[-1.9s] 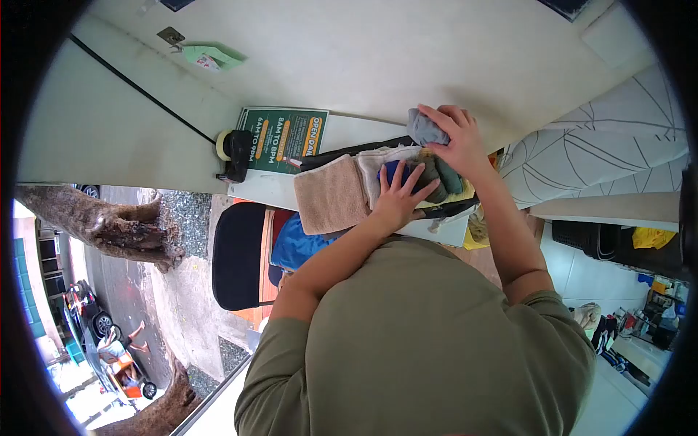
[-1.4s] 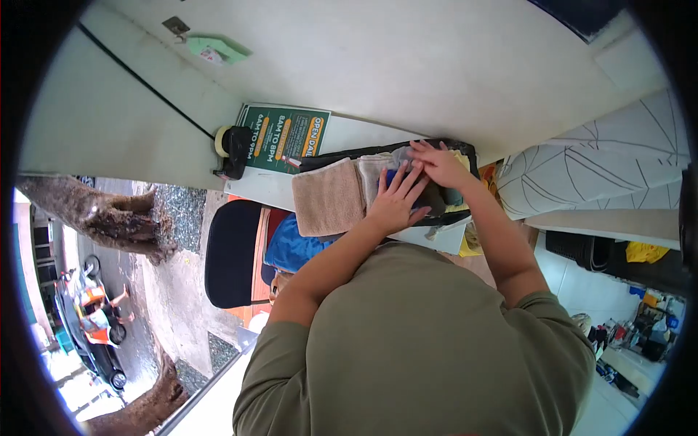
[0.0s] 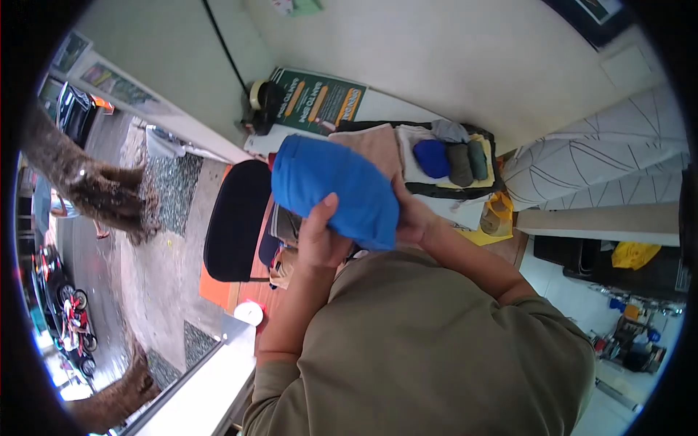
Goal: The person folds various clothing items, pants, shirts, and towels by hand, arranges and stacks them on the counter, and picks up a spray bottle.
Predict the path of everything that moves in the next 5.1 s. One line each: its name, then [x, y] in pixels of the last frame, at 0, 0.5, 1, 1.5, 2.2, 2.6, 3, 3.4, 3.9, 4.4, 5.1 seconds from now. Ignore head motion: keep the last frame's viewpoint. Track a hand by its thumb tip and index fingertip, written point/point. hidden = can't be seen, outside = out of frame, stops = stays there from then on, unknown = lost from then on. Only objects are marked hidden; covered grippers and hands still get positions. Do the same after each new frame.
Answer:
folded bright blue shorts: [334, 191] [463, 155] stops
gray shorts with white trim: [286, 223] [286, 223] [286, 223] [291, 215] [353, 169] [381, 159] [384, 152] stops
navy striped shorts: hidden hidden hidden hidden hidden [304, 218] [304, 218] [316, 219] [309, 212] [316, 206] [377, 152]
left hand: [331, 197]/[338, 172] [442, 198]/[432, 193] [338, 231]/[331, 233] [314, 222]/[307, 223] [316, 207]/[311, 150] [352, 153]/[347, 146] [335, 185]/[325, 172] [313, 231]/[305, 243] [301, 218]/[301, 223] [274, 232]/[283, 198] [360, 188]/[338, 175]
right hand: [394, 178]/[362, 187] [485, 152]/[500, 133] [427, 153]/[431, 126] [434, 153]/[437, 126] [390, 157]/[391, 133] [404, 144]/[418, 126] [376, 197]/[360, 158] [379, 201]/[361, 159] [379, 207]/[377, 186] [372, 185]/[359, 169] [373, 172]/[370, 135]

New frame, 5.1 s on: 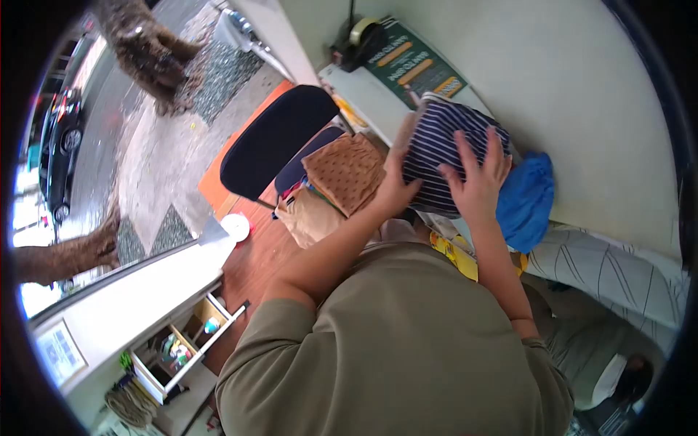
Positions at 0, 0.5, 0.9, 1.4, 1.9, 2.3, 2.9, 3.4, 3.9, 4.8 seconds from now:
peach patterned shorts: [347, 172] [350, 170] [346, 179] [554, 202] [531, 200] stops
orange shorts with black trim: hidden hidden hidden [373, 189] [373, 189] [352, 178] [348, 174] [445, 166] [457, 158] [449, 153]
green shorts with blue waistband: hidden hidden hidden hidden hidden hidden [346, 213] [346, 213] [346, 213] [347, 180]
left hand: [419, 177]/[404, 152] [345, 184]/[343, 187] [332, 213]/[346, 182] [504, 210]/[507, 178] [433, 188]/[436, 178] [345, 190]/[342, 197] [338, 180]/[341, 172] [429, 263]/[440, 198] [412, 172]/[402, 158] [334, 169]/[333, 167]
right hand: [443, 172]/[462, 137] [420, 193]/[428, 147] [414, 215]/[422, 188] [583, 217]/[600, 203] [482, 208]/[500, 173] [477, 205]/[496, 167] [488, 204]/[503, 167] [529, 200]/[495, 160] [512, 167]/[519, 155] [439, 163]/[449, 130]

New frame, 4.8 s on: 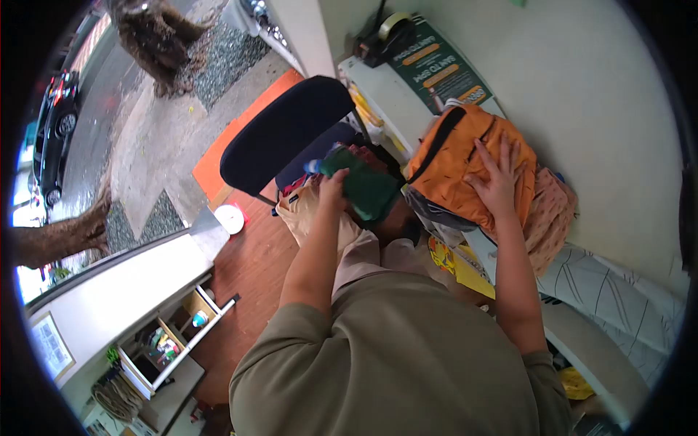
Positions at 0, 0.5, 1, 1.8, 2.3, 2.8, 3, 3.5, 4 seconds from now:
green shorts with blue waistband: [362, 183] [580, 246] [611, 294] [546, 222] stops
maroon patterned shorts: [362, 156] [362, 156] [362, 156] [362, 156] [362, 156] [352, 176] [352, 177] [350, 172] [484, 170]
left hand: [346, 170]/[345, 167] [537, 280]/[554, 225] [623, 266]/[613, 262] [538, 215]/[552, 190] [515, 197]/[525, 173] [334, 181]/[324, 187] [337, 180]/[330, 182] [319, 164]/[326, 137] [458, 201]/[457, 184]
right hand: [464, 177]/[479, 143] [599, 263]/[583, 202] [636, 291]/[640, 267] [543, 252]/[570, 232] [520, 216]/[541, 181] [522, 211]/[541, 178] [523, 212]/[541, 178] [552, 204]/[561, 179] [521, 193]/[558, 170]

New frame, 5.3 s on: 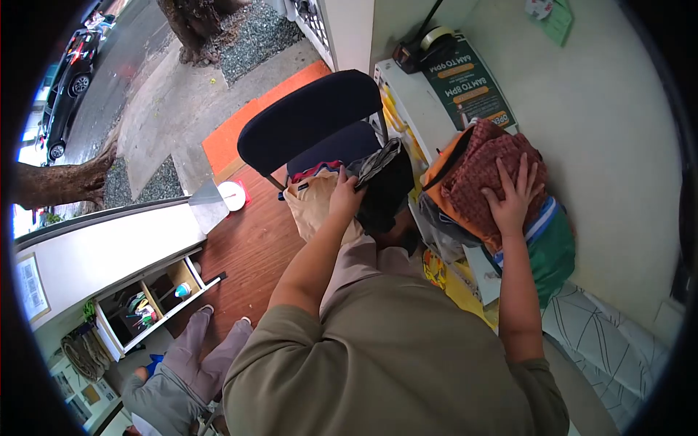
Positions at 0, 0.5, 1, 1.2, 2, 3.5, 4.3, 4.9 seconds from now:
black pants with white stripes: [382, 183] [378, 173] [390, 249] [424, 248] [529, 222] [531, 224] [508, 206] [523, 197]
left hand: [365, 188]/[359, 179] [361, 227]/[362, 202] [323, 237]/[360, 192] [418, 256]/[401, 199] [484, 179]/[477, 157] [520, 169]/[520, 150] [473, 155]/[459, 148] [452, 170]/[457, 170]
right hand: [482, 189]/[497, 163] [478, 214]/[454, 200] [401, 288]/[397, 252] [448, 277]/[426, 254] [565, 281]/[560, 273] [579, 277]/[589, 269] [550, 274]/[544, 269] [521, 268]/[543, 256]

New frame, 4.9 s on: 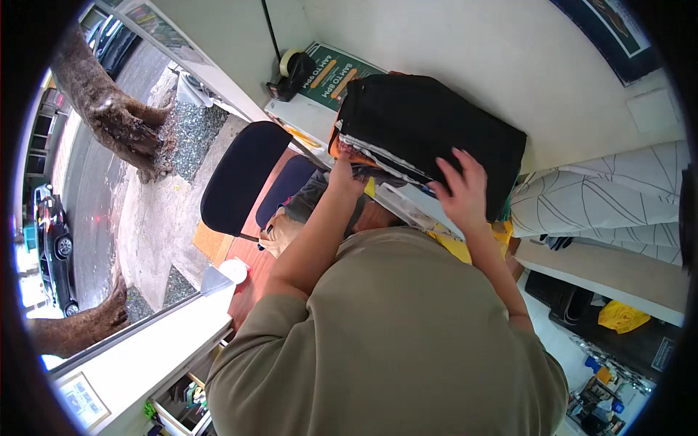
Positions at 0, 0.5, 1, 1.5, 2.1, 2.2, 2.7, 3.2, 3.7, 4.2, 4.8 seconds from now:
dark gray shorts: [311, 198] [311, 198] [326, 205] [319, 200] [288, 145] [338, 95] [463, 156] [500, 171] [501, 157] [458, 142] [458, 142]
left hand: [346, 148]/[355, 146] [369, 166]/[378, 156] [342, 219]/[349, 226] [333, 205]/[330, 208] [366, 227]/[335, 166] [334, 249]/[341, 149] [431, 167]/[416, 140] [457, 151]/[455, 143] [480, 127]/[474, 109] [427, 147]/[429, 125] [331, 275]/[331, 272]
right hand: [441, 182]/[450, 159] [401, 188]/[399, 146] [392, 189]/[387, 133] [395, 189]/[388, 135] [370, 140]/[352, 117] [453, 95]/[433, 75] [497, 166]/[501, 160] [533, 177]/[543, 171] [526, 161]/[540, 145] [462, 143]/[467, 117] [317, 265]/[306, 265]

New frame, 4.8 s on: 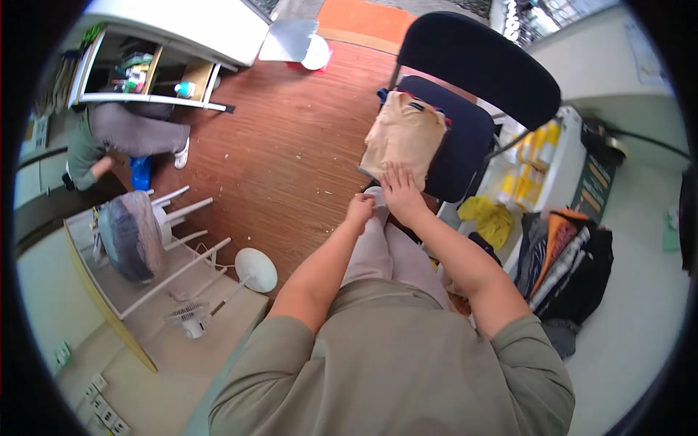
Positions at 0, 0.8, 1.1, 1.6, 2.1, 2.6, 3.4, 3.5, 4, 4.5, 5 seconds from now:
folded shirt stack with beige top: [404, 138] [393, 131] [392, 134] [402, 130] [413, 121] [537, 250] [587, 297] [590, 300] [588, 274] stops
left hand: [371, 199]/[373, 196] [370, 179]/[374, 180] [374, 163]/[373, 165] [369, 167]/[370, 174] [371, 156]/[385, 161] [544, 206]/[543, 217] [591, 268]/[591, 247] [588, 258]/[592, 241] [385, 219]/[384, 218] [376, 171]/[378, 175] [387, 165]/[388, 162]
right hand: [392, 191]/[388, 174] [398, 159]/[406, 153] [392, 171]/[397, 153] [397, 172]/[399, 150] [415, 160]/[411, 138] [562, 303]/[585, 276] [585, 325]/[584, 331] [584, 326]/[587, 340] [389, 180]/[390, 168] [396, 154]/[395, 146] [396, 168]/[399, 148]

